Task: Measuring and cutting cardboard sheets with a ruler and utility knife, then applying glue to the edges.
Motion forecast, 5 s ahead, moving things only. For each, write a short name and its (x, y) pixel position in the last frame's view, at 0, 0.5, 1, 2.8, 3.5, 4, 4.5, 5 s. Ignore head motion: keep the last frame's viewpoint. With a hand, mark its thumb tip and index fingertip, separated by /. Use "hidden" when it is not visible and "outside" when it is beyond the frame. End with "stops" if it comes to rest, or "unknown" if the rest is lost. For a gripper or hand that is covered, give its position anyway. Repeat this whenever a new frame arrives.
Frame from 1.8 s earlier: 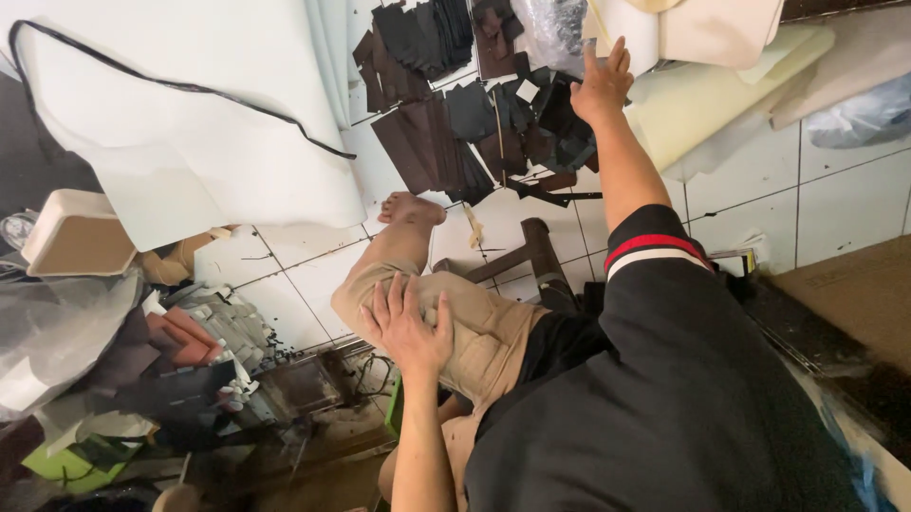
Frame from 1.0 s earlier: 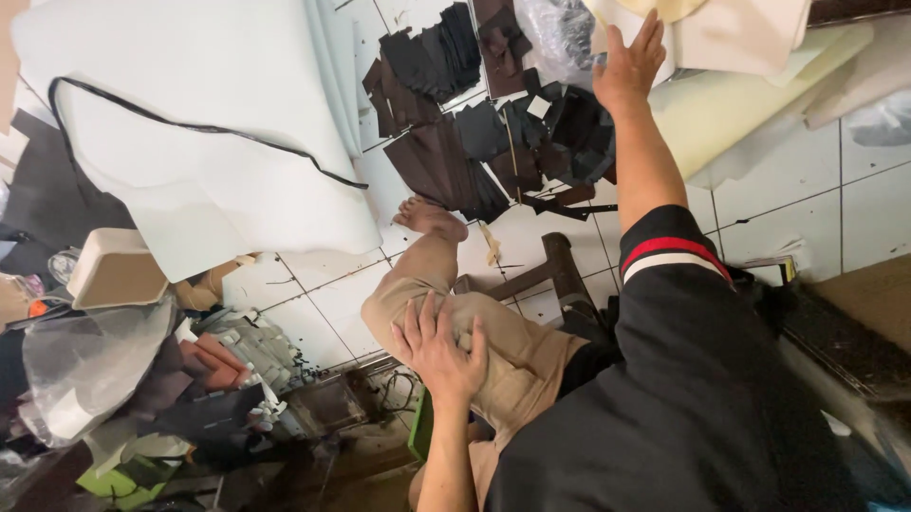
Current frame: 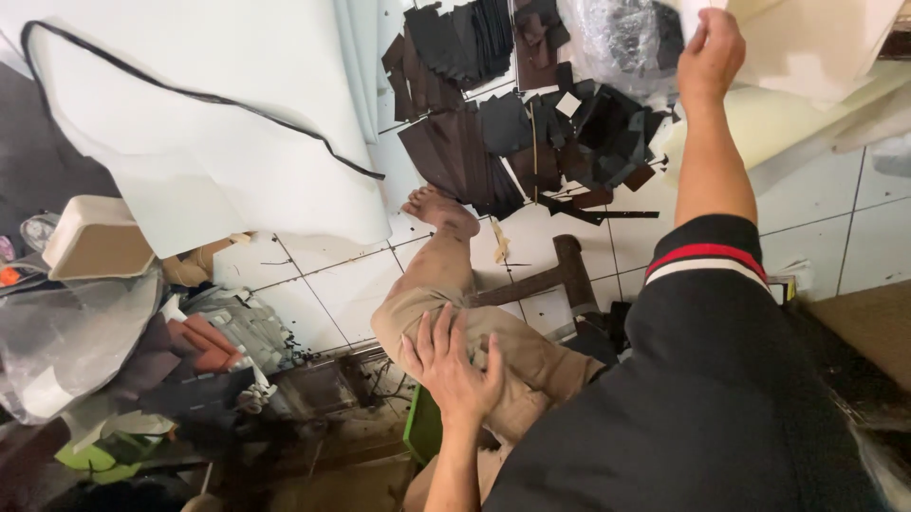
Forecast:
white lining sheet with yellow edge: (700, 20) (548, 299) outside outside outside outside outside outside
cream fabric piece: (752, 9) (591, 268) hidden outside hidden hidden hidden (87, 476)
left hand: (492, 336)/(466, 313) (585, 392)/(502, 361) outside outside outside outside outside outside
right hand: (703, 26)/(698, 15) (584, 296)/(584, 283) outside outside unknown

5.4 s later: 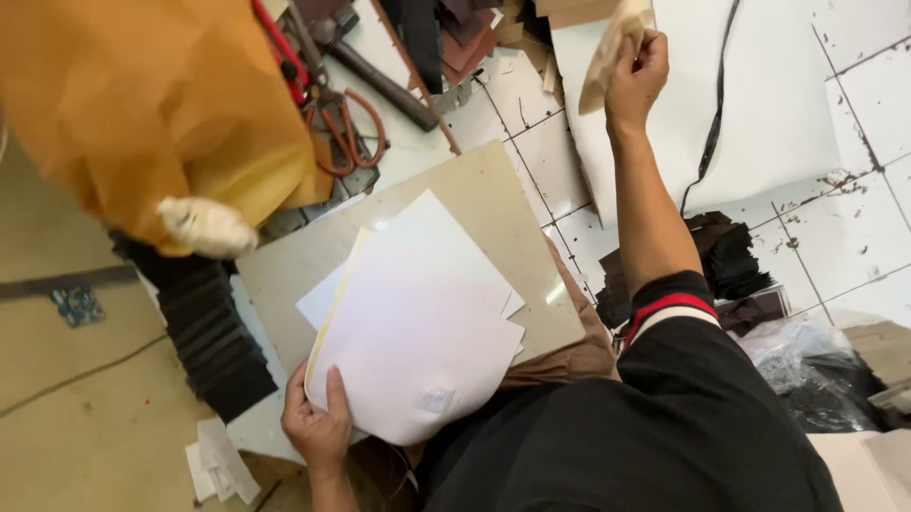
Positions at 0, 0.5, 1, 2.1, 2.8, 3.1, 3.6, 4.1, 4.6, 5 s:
white lining sheet with yellow edge: (413, 338) (393, 395) (388, 397) (373, 404) (368, 373) (365, 373) (308, 413) stops
cream fabric piece: (609, 57) outside outside stops
white notched cardboard sheet: (448, 249) (448, 249) (448, 249) (448, 249) (534, 226) (583, 213) (418, 302) (411, 315) (404, 315) (413, 322)
left hand: (332, 372)/(312, 362) (322, 360)/(327, 344) (312, 347)/(285, 326) (299, 353)/(274, 342) (287, 323)/(274, 313) (279, 322)/(252, 309) (315, 393)/(303, 344) (341, 383)/(302, 363) (379, 434)/(314, 369) (376, 433)/(314, 373)
right hand: (632, 36)/(629, 42) (356, 266)/(344, 269) (371, 237)/(363, 211) (399, 156)/(409, 153) unknown

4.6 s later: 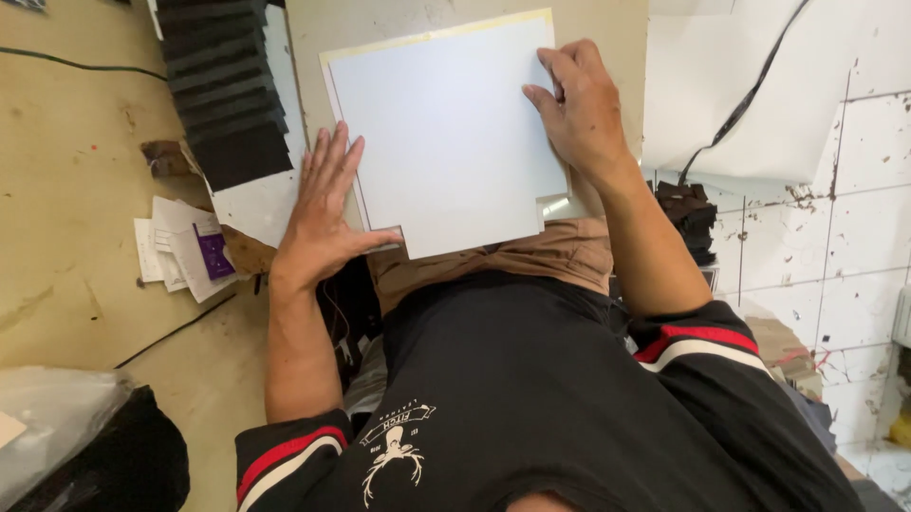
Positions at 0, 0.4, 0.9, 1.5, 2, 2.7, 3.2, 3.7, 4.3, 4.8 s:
white notched cardboard sheet: (448, 135) (456, 147) (451, 152) (452, 154) (452, 139) (450, 135) (448, 142) (448, 138) (459, 166) (468, 162)
left hand: (402, 240)/(357, 138) (398, 239)/(358, 141) (371, 200)/(354, 142) (374, 205)/(356, 146) (391, 215)/(354, 144) (393, 211)/(367, 139) (393, 211)/(367, 142) (384, 202)/(364, 144) (382, 205)/(365, 155) (397, 210)/(370, 157)
right hand: (531, 89)/(541, 52) (533, 100)/(567, 99) (538, 99)/(553, 94) (520, 121)/(533, 76) (518, 118)/(534, 72) (532, 116)/(550, 64) (541, 94)/(547, 65) (540, 112)/(540, 78) (548, 168)/(578, 130) (553, 165)/(559, 106)

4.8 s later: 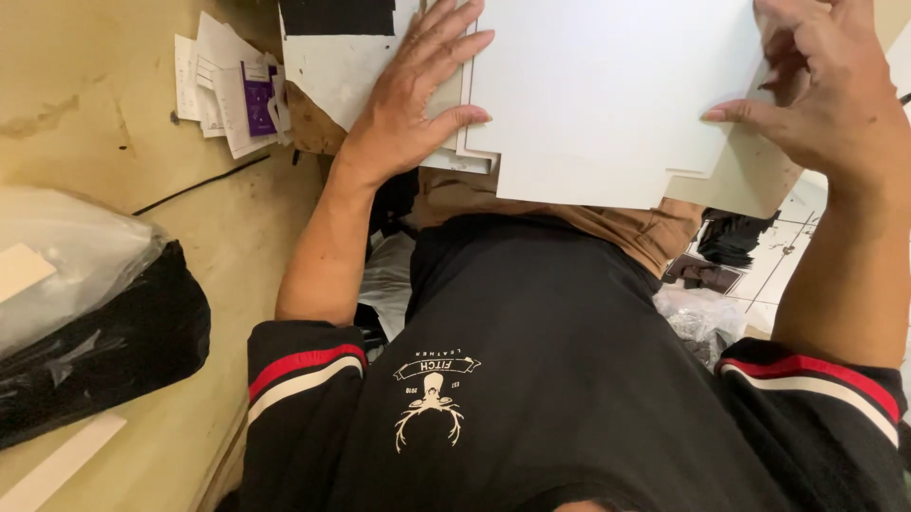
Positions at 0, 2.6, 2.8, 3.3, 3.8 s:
white notched cardboard sheet: (605, 78) (601, 48) stops
square plastic glue container: hidden hidden outside (884, 14) outside
left hand: (490, 113)/(490, 29) (717, 1)/outside outside (761, 44)/outside (885, 55)/outside

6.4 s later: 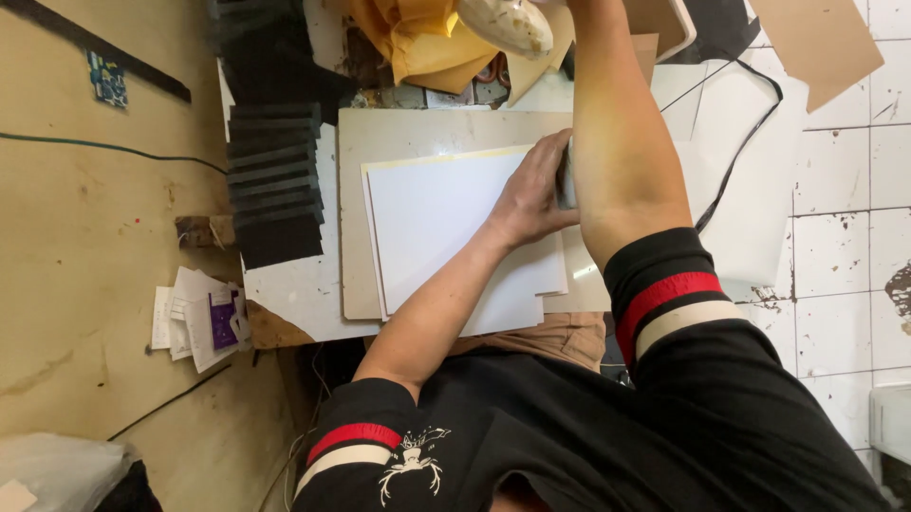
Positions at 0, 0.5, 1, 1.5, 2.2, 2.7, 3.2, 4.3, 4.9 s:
white notched cardboard sheet: (458, 239) (458, 239) (458, 239) (467, 239) (446, 254) (439, 250) (417, 256) (427, 264) (422, 266)
square plastic glue container: (568, 174) (564, 188) (601, 173) (614, 162) stops
small glue brush: hidden hidden hidden hidden (670, 158) (629, 151) (641, 157) (464, 157) (466, 162)
left hand: (597, 218)/(575, 133) (600, 225)/(577, 137) (583, 249)/(551, 138) (430, 244)/(377, 232) (383, 247)/(375, 243) (415, 194)/(412, 161) (401, 188)/(404, 170) (434, 209)/(407, 184) (435, 210)/(407, 183)

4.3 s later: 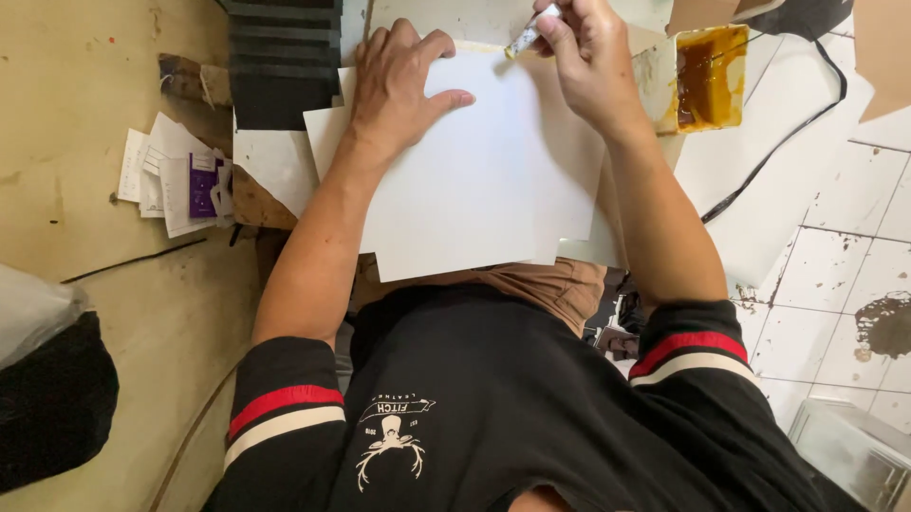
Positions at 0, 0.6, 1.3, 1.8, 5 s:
small glue brush: (530, 34) (524, 47) (520, 44) (534, 42) (527, 198)
right hand: (546, 16)/(540, 15) (542, 23)/(544, 44) (543, 24)/(543, 43) (559, 24)/(552, 43) (529, 197)/(528, 194)

